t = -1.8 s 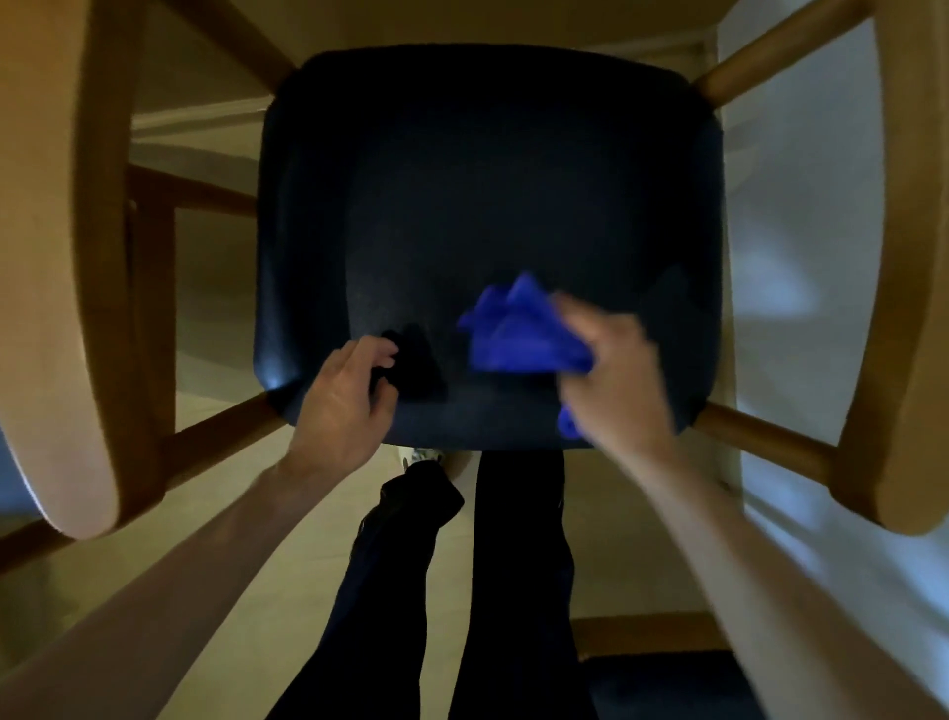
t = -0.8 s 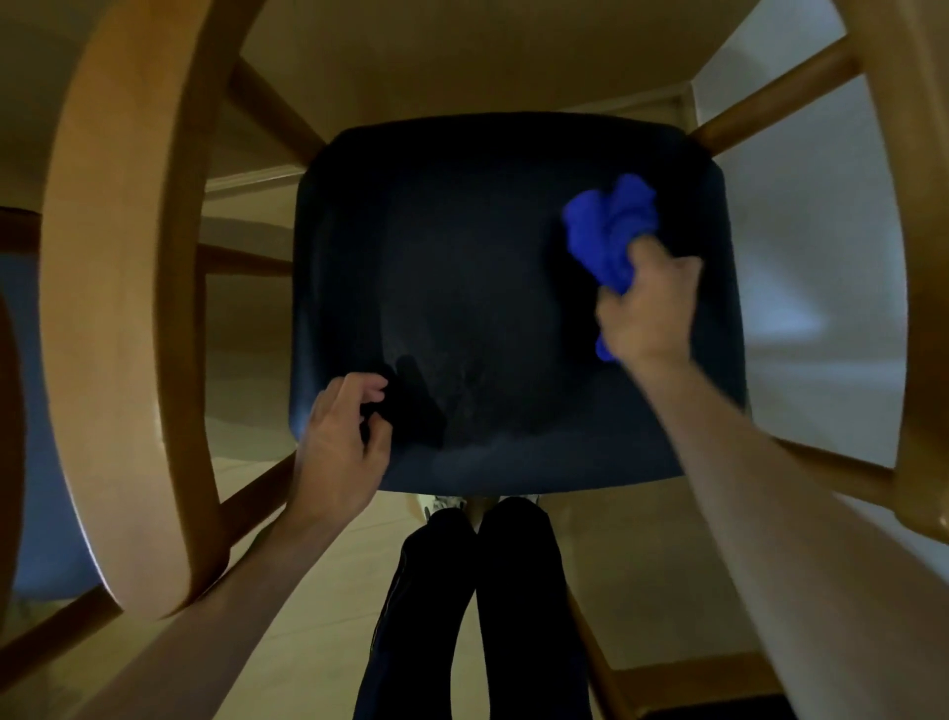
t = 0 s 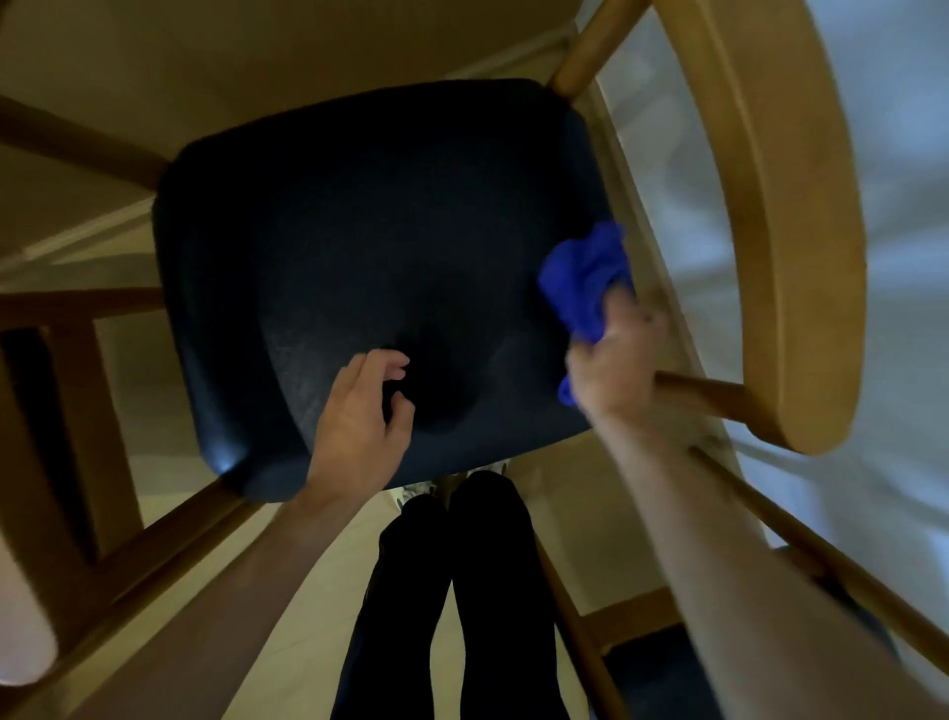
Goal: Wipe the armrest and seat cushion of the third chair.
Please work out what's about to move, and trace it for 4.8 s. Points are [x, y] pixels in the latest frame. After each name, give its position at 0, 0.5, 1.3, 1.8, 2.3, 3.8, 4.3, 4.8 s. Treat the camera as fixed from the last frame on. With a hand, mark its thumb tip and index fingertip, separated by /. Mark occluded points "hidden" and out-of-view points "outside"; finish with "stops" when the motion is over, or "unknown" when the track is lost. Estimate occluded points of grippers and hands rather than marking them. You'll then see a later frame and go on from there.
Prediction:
blue cleaning cloth: [584, 282] [624, 264] [604, 272] [608, 287] [583, 299] [532, 97] [505, 91] [408, 90]
left hand: [399, 393]/[406, 362] [419, 409]/[431, 378] [420, 384]/[432, 352] [433, 387]/[445, 353] [396, 390]/[406, 353] [435, 311]/[443, 264] [361, 303]/[354, 251] [304, 279]/[295, 237]
right hand: [584, 349]/[591, 318] [621, 300]/[619, 275] [599, 331]/[601, 299] [606, 348]/[623, 291] [601, 340]/[614, 281] [518, 134]/[542, 100] [504, 76]/[531, 60] [457, 111]/[431, 82]

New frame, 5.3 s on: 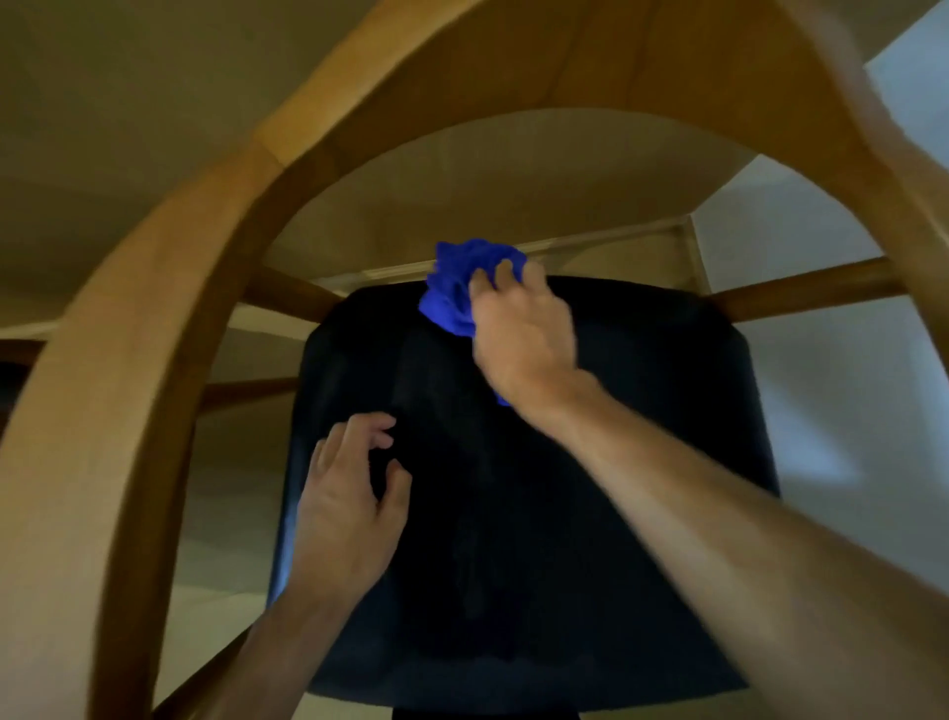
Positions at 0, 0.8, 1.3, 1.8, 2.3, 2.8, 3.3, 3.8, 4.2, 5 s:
blue cleaning cloth: [467, 285] [340, 401] [312, 584] [406, 531] outside [754, 628] [327, 709] [719, 658] [282, 698] [351, 701]
left hand: [398, 462]/[393, 419] [322, 513]/[293, 483] [331, 699]/[307, 657] outside/[312, 705] outside outside outside outside outside outside
right hand: [491, 313]/[484, 279] [406, 412]/[358, 405] [368, 573]/[308, 586] [448, 583]/[421, 540] outside [737, 690]/[790, 615] outside/[352, 695] [718, 715]/[749, 657] outside/[297, 687] outside/[341, 712]

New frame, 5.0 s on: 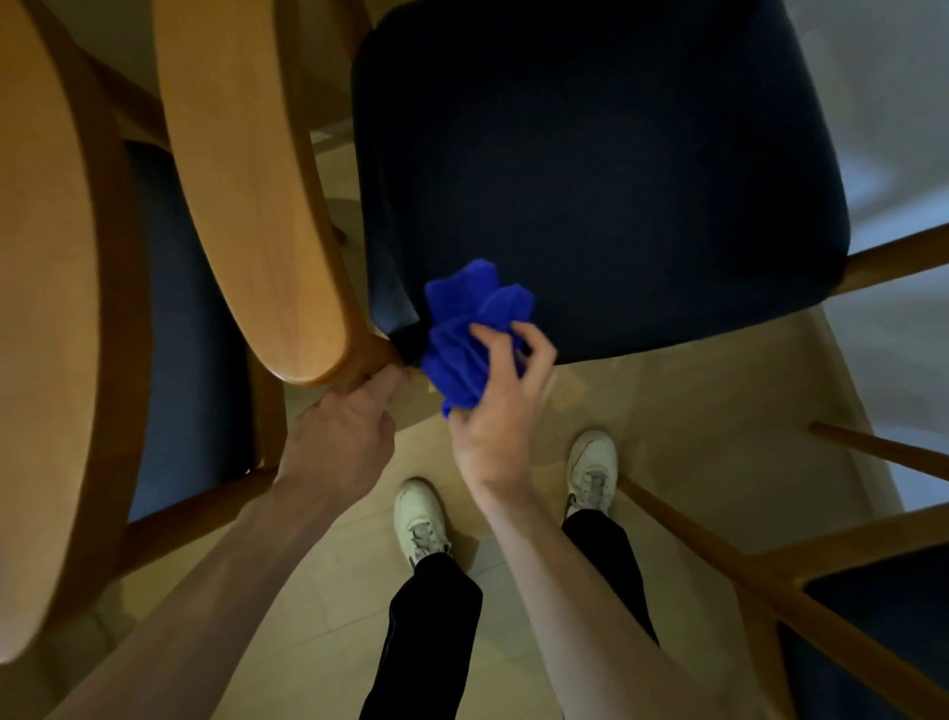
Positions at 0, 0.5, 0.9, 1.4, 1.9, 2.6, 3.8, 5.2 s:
blue cleaning cloth: [473, 330] [702, 264] [413, 320] [453, 215] [716, 279] [857, 149] [594, 146] [599, 12]
left hand: [383, 412]/[406, 377] [390, 420]/[397, 382] [393, 418]/[389, 384] [431, 393]/[430, 363] [612, 327]/[614, 317] [650, 273]/[653, 267] [477, 279]/[460, 250] [479, 144]/[456, 88]
right hand: [448, 406]/[468, 332] [696, 309]/[726, 247] [434, 380]/[407, 314] [490, 255]/[456, 220] [752, 336]/[750, 250] [837, 208]/[901, 127] [640, 175]/[620, 102] [615, 55]/[597, 14]

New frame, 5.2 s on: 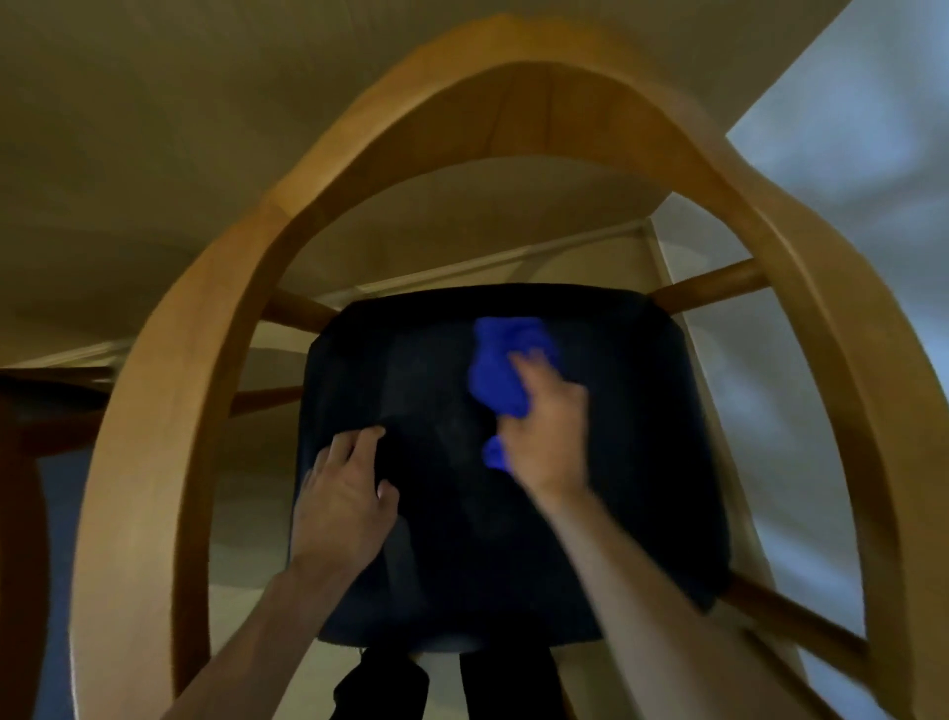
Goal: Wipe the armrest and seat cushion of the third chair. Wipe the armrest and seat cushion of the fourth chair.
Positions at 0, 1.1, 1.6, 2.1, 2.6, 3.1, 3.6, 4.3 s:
blue cleaning cloth: [507, 371] [338, 439] [95, 550] [95, 535] [240, 436] [418, 349] [429, 373] [19, 689]
wooden armchair with black seat: [507, 463] [507, 463] [507, 463] [516, 462] [569, 427] [669, 380] [657, 365] [657, 365]
left hand: [389, 478]/[378, 422] [317, 464]/[288, 393] outside [196, 580]/[7, 497] [317, 474]/[139, 404] [500, 389]/[338, 324] [387, 375]/[329, 346] outside
right hand: [517, 410]/[506, 371] [351, 429]/[345, 396] [221, 507]/[238, 452] [163, 548]/[101, 439] [305, 432]/[210, 353] [485, 358]/[400, 277] [445, 392]/[470, 371] [92, 675]/[171, 566]

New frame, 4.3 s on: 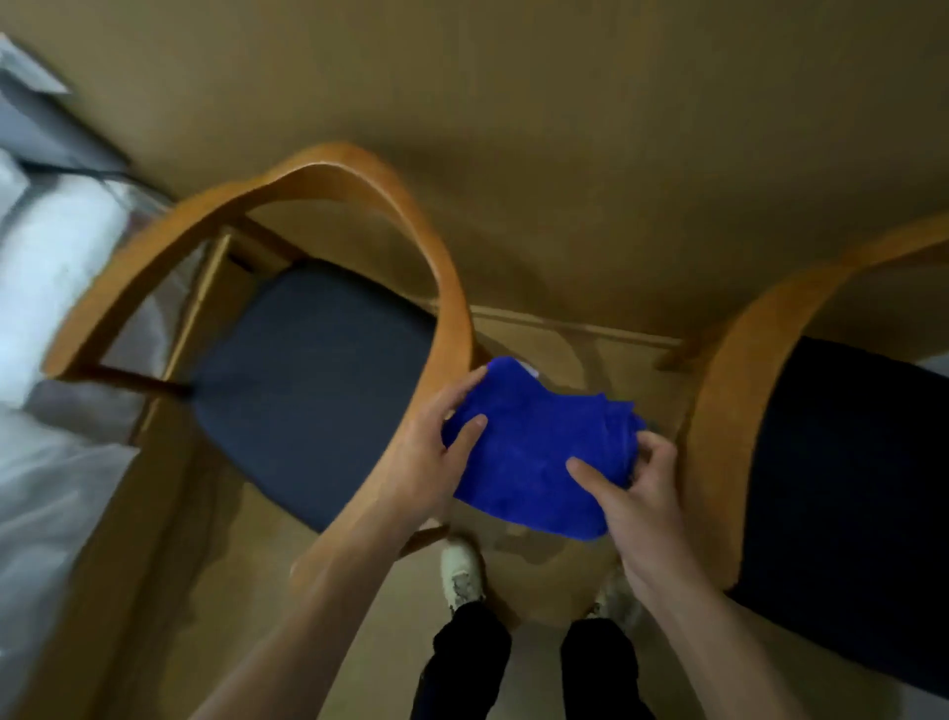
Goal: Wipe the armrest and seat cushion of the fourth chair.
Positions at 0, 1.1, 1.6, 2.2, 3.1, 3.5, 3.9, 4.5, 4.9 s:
blue cleaning cloth: [541, 450] [346, 488] [350, 504] [344, 518] [339, 522] [382, 463] [335, 551] [352, 511] [424, 414]
left hand: [483, 411]/[488, 366] [299, 456]/[302, 393] [305, 500]/[316, 493] [293, 520]/[323, 504] [270, 505]/[325, 507] [328, 445]/[378, 471] [281, 529]/[307, 507] [282, 471]/[294, 440] [310, 456]/[319, 429]
right hand: [560, 462]/[617, 431] [382, 489]/[424, 447] [342, 521]/[363, 466] [306, 527]/[392, 488] [309, 524]/[378, 483] [359, 454]/[425, 417] [287, 543]/[331, 496] [308, 517]/[367, 456] [384, 415]/[412, 366]

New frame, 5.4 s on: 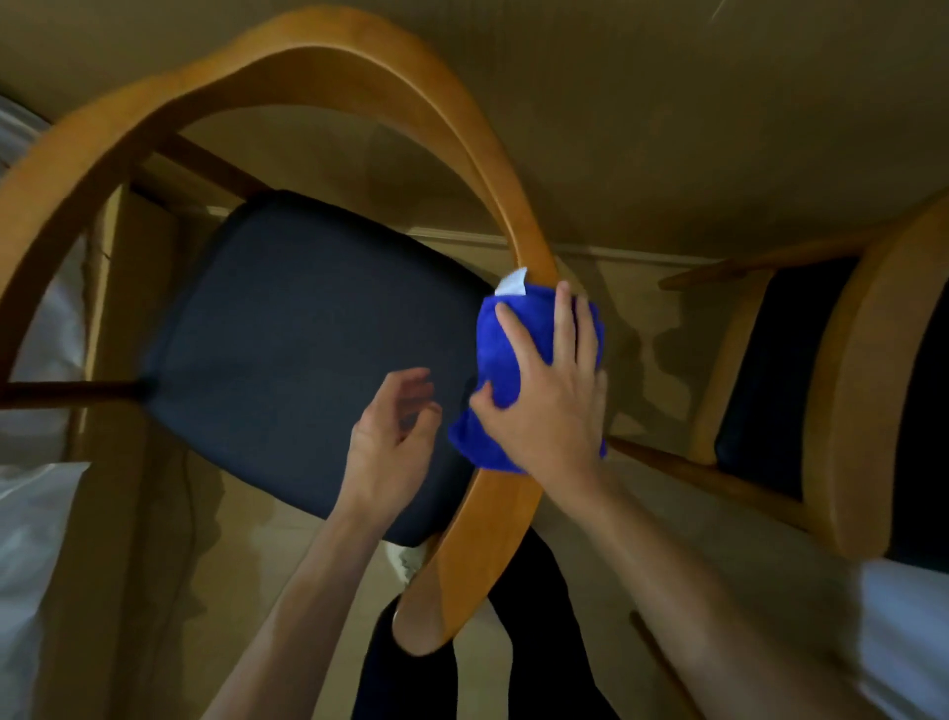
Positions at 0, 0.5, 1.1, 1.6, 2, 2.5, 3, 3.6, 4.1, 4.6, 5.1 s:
blue cleaning cloth: [529, 376] [530, 318] [424, 611] [535, 331] [556, 389] [615, 498] [576, 244] [601, 278] [572, 223] [599, 516] [619, 376]
left hand: [431, 404]/[431, 372] [438, 389]/[444, 359] [432, 437]/[446, 398] [400, 417]/[411, 382] [427, 415]/[435, 378] [541, 439]/[551, 400] [482, 381]/[485, 340] [491, 357]/[495, 315] [458, 322]/[461, 280] [577, 446]/[592, 417] [502, 453]/[515, 426]
right hand: [481, 391]/[505, 309] [486, 327]/[499, 252] [367, 604]/[428, 536] [489, 331]/[509, 255] [518, 384]/[535, 329] [571, 478]/[599, 424] [556, 272]/[604, 138] [574, 298]/[652, 250] [548, 257]/[624, 192] [559, 522]/[668, 534] [593, 393]/[664, 373]

